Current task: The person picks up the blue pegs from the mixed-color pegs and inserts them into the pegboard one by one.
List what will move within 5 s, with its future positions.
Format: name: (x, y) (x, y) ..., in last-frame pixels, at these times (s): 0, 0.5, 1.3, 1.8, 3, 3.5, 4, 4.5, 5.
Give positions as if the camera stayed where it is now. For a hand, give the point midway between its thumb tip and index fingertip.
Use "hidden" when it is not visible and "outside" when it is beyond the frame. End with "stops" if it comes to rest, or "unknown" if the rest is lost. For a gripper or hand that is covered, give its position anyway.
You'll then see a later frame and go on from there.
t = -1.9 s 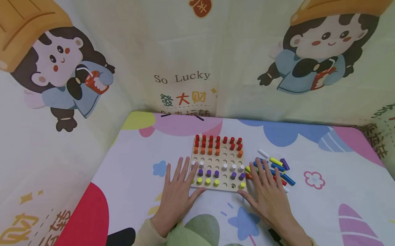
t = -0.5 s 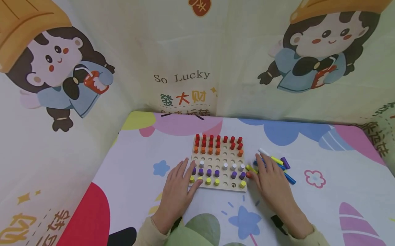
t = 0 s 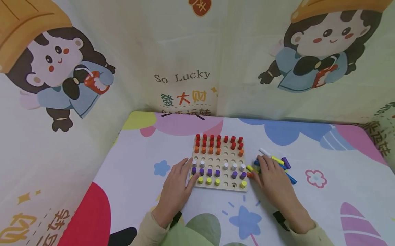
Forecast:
blue peg: (257, 163) (257, 163) (257, 163) (257, 164) (257, 164) (256, 162) (256, 160) (254, 158) (250, 158)
right hand: (257, 167) (259, 168) (260, 168) (258, 166) (256, 168) (256, 166) (255, 163) (252, 161) (247, 161)

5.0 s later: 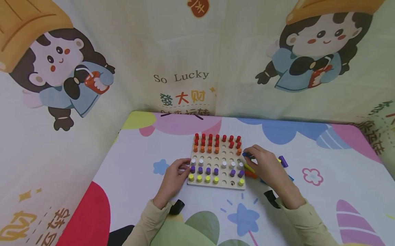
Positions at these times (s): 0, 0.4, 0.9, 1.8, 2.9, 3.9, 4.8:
blue peg: (247, 155) (241, 154) (236, 154) (227, 151) (213, 150) (202, 152) (194, 154)
right hand: (244, 159) (239, 159) (234, 158) (226, 155) (212, 154) (200, 155) (193, 156)

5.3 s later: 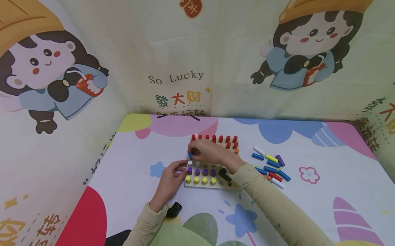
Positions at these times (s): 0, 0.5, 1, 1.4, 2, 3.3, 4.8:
right hand: (189, 159) (189, 161) (189, 160) (188, 158) (193, 156) (219, 157) (248, 161)

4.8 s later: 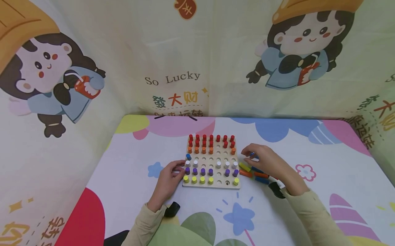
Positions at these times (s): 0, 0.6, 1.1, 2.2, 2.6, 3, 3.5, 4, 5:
blue peg: (257, 170) (257, 170) (257, 170) (254, 168) (254, 167) (254, 164) (253, 161) (249, 159) (236, 155)
right hand: (244, 160) (251, 164) (255, 168) (255, 171) (254, 170) (254, 166) (253, 166) (248, 163) (234, 161)

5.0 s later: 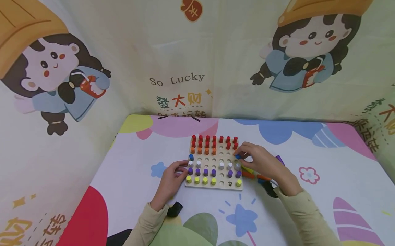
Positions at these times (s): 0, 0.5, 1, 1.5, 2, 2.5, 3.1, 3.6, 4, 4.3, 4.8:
blue peg: (239, 156) (234, 156) (230, 155) (225, 156) (220, 155) (216, 155) (211, 154) (206, 155) (202, 155) (200, 157) (199, 157)
right hand: (237, 162) (233, 161) (228, 160) (224, 159) (219, 158) (215, 157) (209, 157) (204, 157) (201, 158) (199, 160) (197, 159)

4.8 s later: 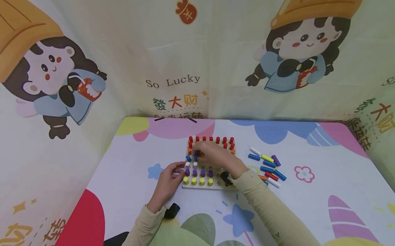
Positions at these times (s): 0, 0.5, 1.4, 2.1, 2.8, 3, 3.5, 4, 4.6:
right hand: (194, 160) (194, 162) (194, 161) (199, 160) (211, 162) (213, 161) (221, 160) (228, 160) (240, 159)

